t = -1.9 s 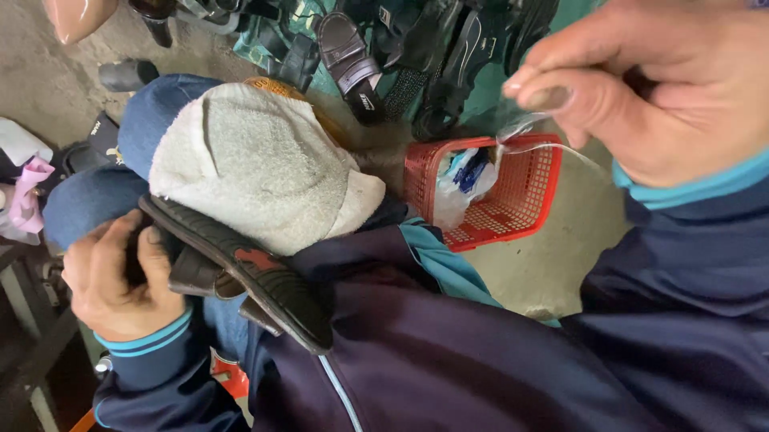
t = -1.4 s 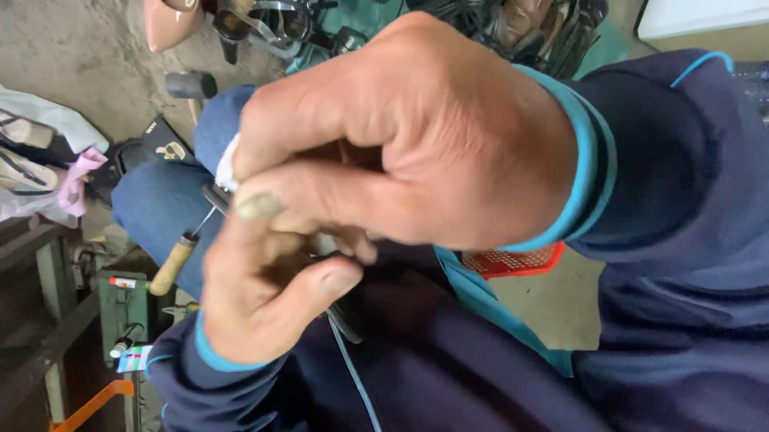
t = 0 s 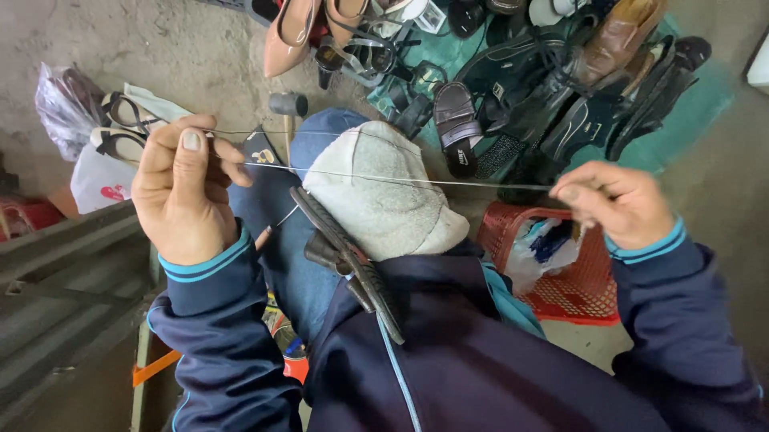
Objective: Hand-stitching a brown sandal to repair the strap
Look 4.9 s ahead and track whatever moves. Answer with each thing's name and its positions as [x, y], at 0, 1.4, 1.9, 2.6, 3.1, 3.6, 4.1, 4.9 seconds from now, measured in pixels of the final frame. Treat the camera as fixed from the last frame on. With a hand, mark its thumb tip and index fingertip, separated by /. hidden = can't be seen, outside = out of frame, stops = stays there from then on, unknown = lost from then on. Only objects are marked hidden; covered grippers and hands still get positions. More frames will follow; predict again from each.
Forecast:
brown Nike sandal: [346, 264] [346, 264] [346, 264] [346, 264] [346, 264] [346, 264] [332, 248] [334, 244]
white thread: [384, 179] [59, 337] hidden hidden [291, 197] [297, 169] [302, 173] [308, 178]
wooden-handled awl: [267, 234] [267, 234] hidden hidden hidden [271, 193] [286, 201] [289, 200]
left hand: [191, 135]/[206, 124] outside/[14, 375] [263, 203]/[250, 202] [266, 203]/[258, 196] [245, 186]/[251, 184] [256, 179]/[259, 172] [281, 198]/[287, 196] [278, 193]/[287, 193]
right hand: [569, 195]/[559, 191] [399, 138]/[404, 133] [442, 147]/[431, 99] [354, 188]/[328, 137] [316, 202]/[305, 206] [329, 159]/[320, 162] [334, 210]/[323, 210] [331, 189]/[307, 176]

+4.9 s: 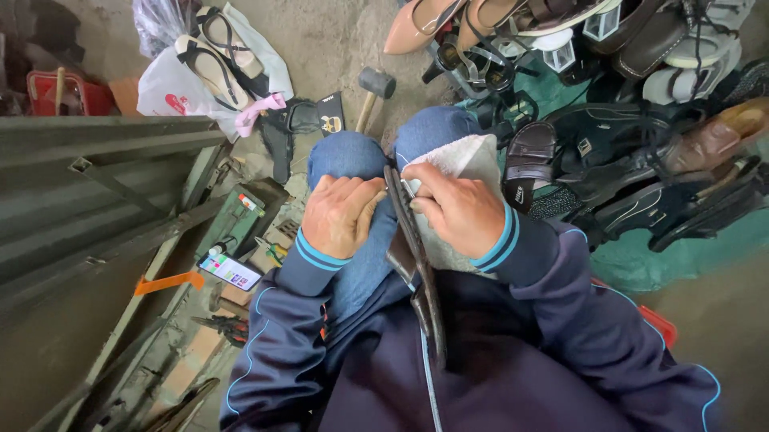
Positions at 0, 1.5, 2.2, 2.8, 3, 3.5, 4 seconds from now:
brown Nike sandal: [416, 262] [443, 216] [423, 228] [380, 249] stops
white thread: [406, 180] [371, 198] [311, 199] [494, 191] [529, 205] [501, 204] [311, 183]
wooden-handled awl: [380, 194] [383, 216] [224, 267] [199, 271] [206, 270] hidden hidden
left hand: [383, 189]/[386, 190] [375, 222]/[375, 209] [225, 277]/[227, 268] [203, 275]/[207, 264] [208, 276]/[209, 267] [146, 243]/[161, 245] [161, 190]/[168, 182]
right hand: [423, 200]/[406, 178] [483, 235]/[479, 209] [467, 239]/[449, 201] [680, 233]/[680, 231] [718, 263]/[712, 250] outside [687, 283]/[687, 298]

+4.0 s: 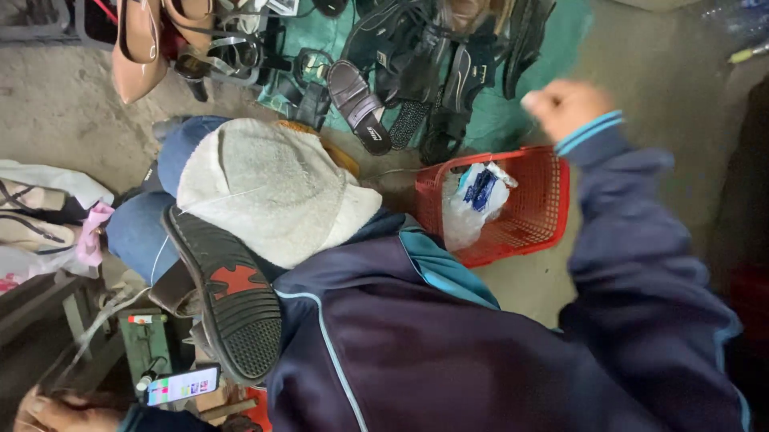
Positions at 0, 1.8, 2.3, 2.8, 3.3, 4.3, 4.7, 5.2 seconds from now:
brown Nike sandal: [223, 293] [223, 293] [223, 293] [223, 293] [278, 176] [261, 197] [275, 176] [290, 153]
white thread: [126, 300] [236, 241] [198, 242] [192, 226] [233, 219] [194, 250] stops
wooden-handled awl: hidden [182, 363] [185, 359] [188, 355] [191, 351] [146, 335] [133, 408] [199, 352]
left hand: [34, 401]/[45, 387] [176, 378]/[172, 374] [160, 272]/[137, 268] [175, 263]/[146, 253] [228, 355]/[201, 350] [151, 356]/[150, 343] [160, 394]/[93, 403] [239, 356]/[200, 355]
right hand: [538, 94]/[552, 104] [538, 48]/[531, 28] [173, 240]/[177, 232] [234, 404]/[162, 348] [271, 199]/[254, 185] [231, 214]/[215, 189] [261, 191]/[257, 180] [286, 160]/[289, 151]

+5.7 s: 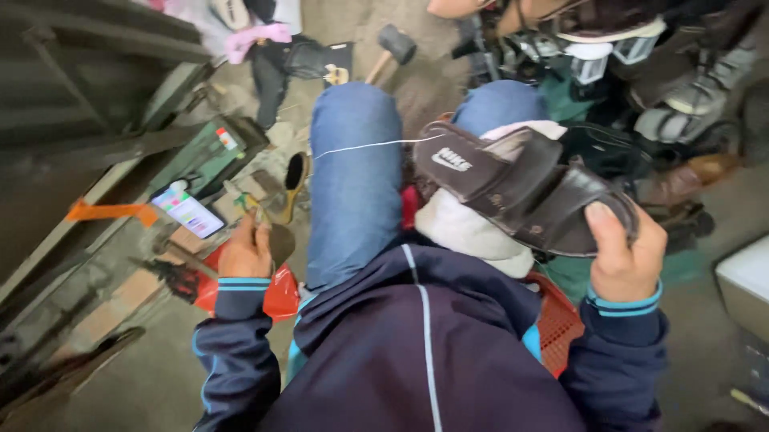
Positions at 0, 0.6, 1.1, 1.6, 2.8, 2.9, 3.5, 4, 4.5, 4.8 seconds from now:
brown Nike sandal: [523, 190] [539, 198] [540, 206] [533, 218] [397, 300] [399, 302] [400, 300] [373, 280] [370, 288] [351, 293]
white thread: [367, 145] [367, 145] [367, 145] [367, 145] [415, 243] [415, 244] [405, 230] [390, 190] stops
wooden-handled awl: [254, 218] [454, 170] [456, 170] [454, 167] [398, 202] [401, 202] [409, 196] [381, 190] [349, 205] [315, 221]
white towel: [475, 226] [475, 226] [475, 226] [475, 226] [475, 226] [475, 226] [475, 226] [475, 226] [480, 180] [489, 143]
left hand: [264, 228]/[254, 211] [425, 203]/[449, 169] [427, 203]/[449, 167] [426, 186]/[455, 168] [376, 220]/[407, 199] [380, 218]/[412, 200] [389, 213]/[423, 195] [371, 199]/[388, 184] [346, 209]/[359, 199] [319, 221]/[327, 212]
right hand: [598, 215]/[595, 194] [639, 212]/[629, 193] [641, 215]/[633, 195] [569, 247]/[553, 240] [442, 298]/[462, 255] [446, 301]/[460, 247] [443, 297]/[454, 247] [567, 190]/[567, 168] [445, 154]/[430, 157] [385, 133]/[373, 98]

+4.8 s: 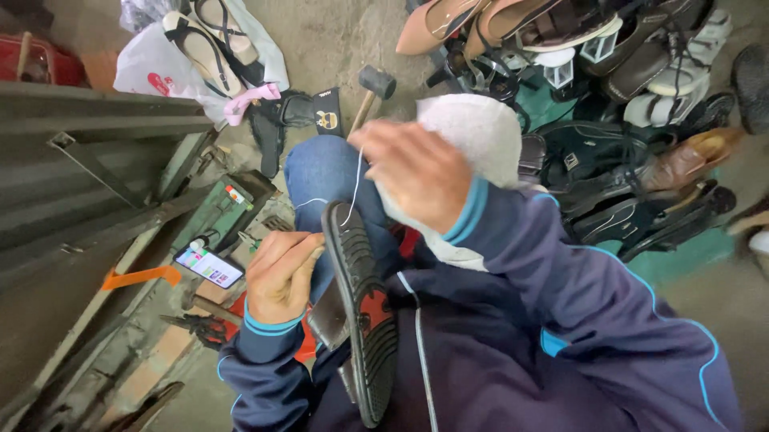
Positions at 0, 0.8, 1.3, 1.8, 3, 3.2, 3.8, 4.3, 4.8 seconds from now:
brown Nike sandal: [358, 310] [391, 304] [402, 305] [416, 285] [412, 267] [413, 266] [411, 267] [411, 267] [428, 248]
white thread: [357, 186] [357, 186] [424, 191] [441, 200] [422, 191] [421, 191] [429, 195] [418, 192] [386, 183]
wooden-handled awl: [317, 245] [365, 227] [376, 225] [400, 208] [393, 199] [390, 201] [387, 204] [305, 234] [375, 221]
white towel: [471, 162] [465, 193] [458, 185] stops
left hand: [321, 245]/[327, 235] [362, 228]/[372, 220] [373, 233]/[382, 221] [389, 214]/[406, 199] [397, 194]/[397, 195] [398, 193]/[394, 199] [410, 207]/[383, 207] [349, 241]/[303, 247] [416, 242]/[369, 233]
right hand: [372, 163]/[359, 133] [478, 284]/[483, 277] [470, 69]/[467, 67] [582, 217]/[602, 166] [445, 203]/[437, 192] [432, 204]/[426, 182] [456, 209]/[438, 188] [452, 213]/[442, 209] [432, 397]/[435, 280]

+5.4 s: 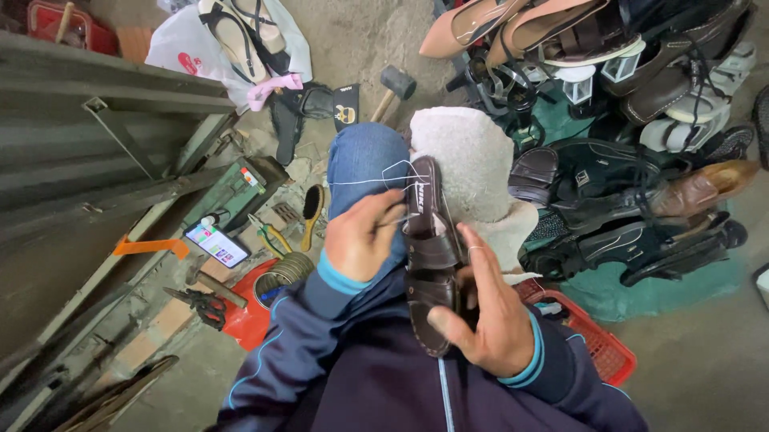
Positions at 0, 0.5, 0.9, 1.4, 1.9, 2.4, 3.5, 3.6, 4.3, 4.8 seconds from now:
brown Nike sandal: [431, 254] [438, 233] [427, 241] [437, 252] [437, 252] [432, 252] [433, 246] [433, 246] [447, 263] [506, 215]
white thread: [394, 178] [403, 191] [396, 209] [392, 194] [386, 179] [356, 189] [387, 194] [420, 190] [383, 202] [372, 195]
wooden-handled awl: [392, 222] [398, 236] [379, 259] [363, 229] [403, 210] [405, 218] [360, 238] [407, 222] [371, 217] [315, 194]
left hand: [398, 214]/[396, 196] [405, 224]/[391, 230] [390, 237]/[379, 250] [363, 203]/[358, 207] [401, 184]/[395, 180] [400, 207]/[396, 210] [364, 209]/[352, 175] [401, 206]/[394, 170] [360, 223]/[368, 193] [318, 233]/[317, 199]
right hand: [436, 316]/[461, 230] [462, 301]/[461, 232] [446, 311]/[440, 241] [473, 274]/[490, 236] [576, 228]/[588, 228] [436, 196]/[438, 191] [554, 218]/[537, 245] [527, 202]/[511, 219] [499, 346]/[478, 259] [575, 249]/[567, 226]

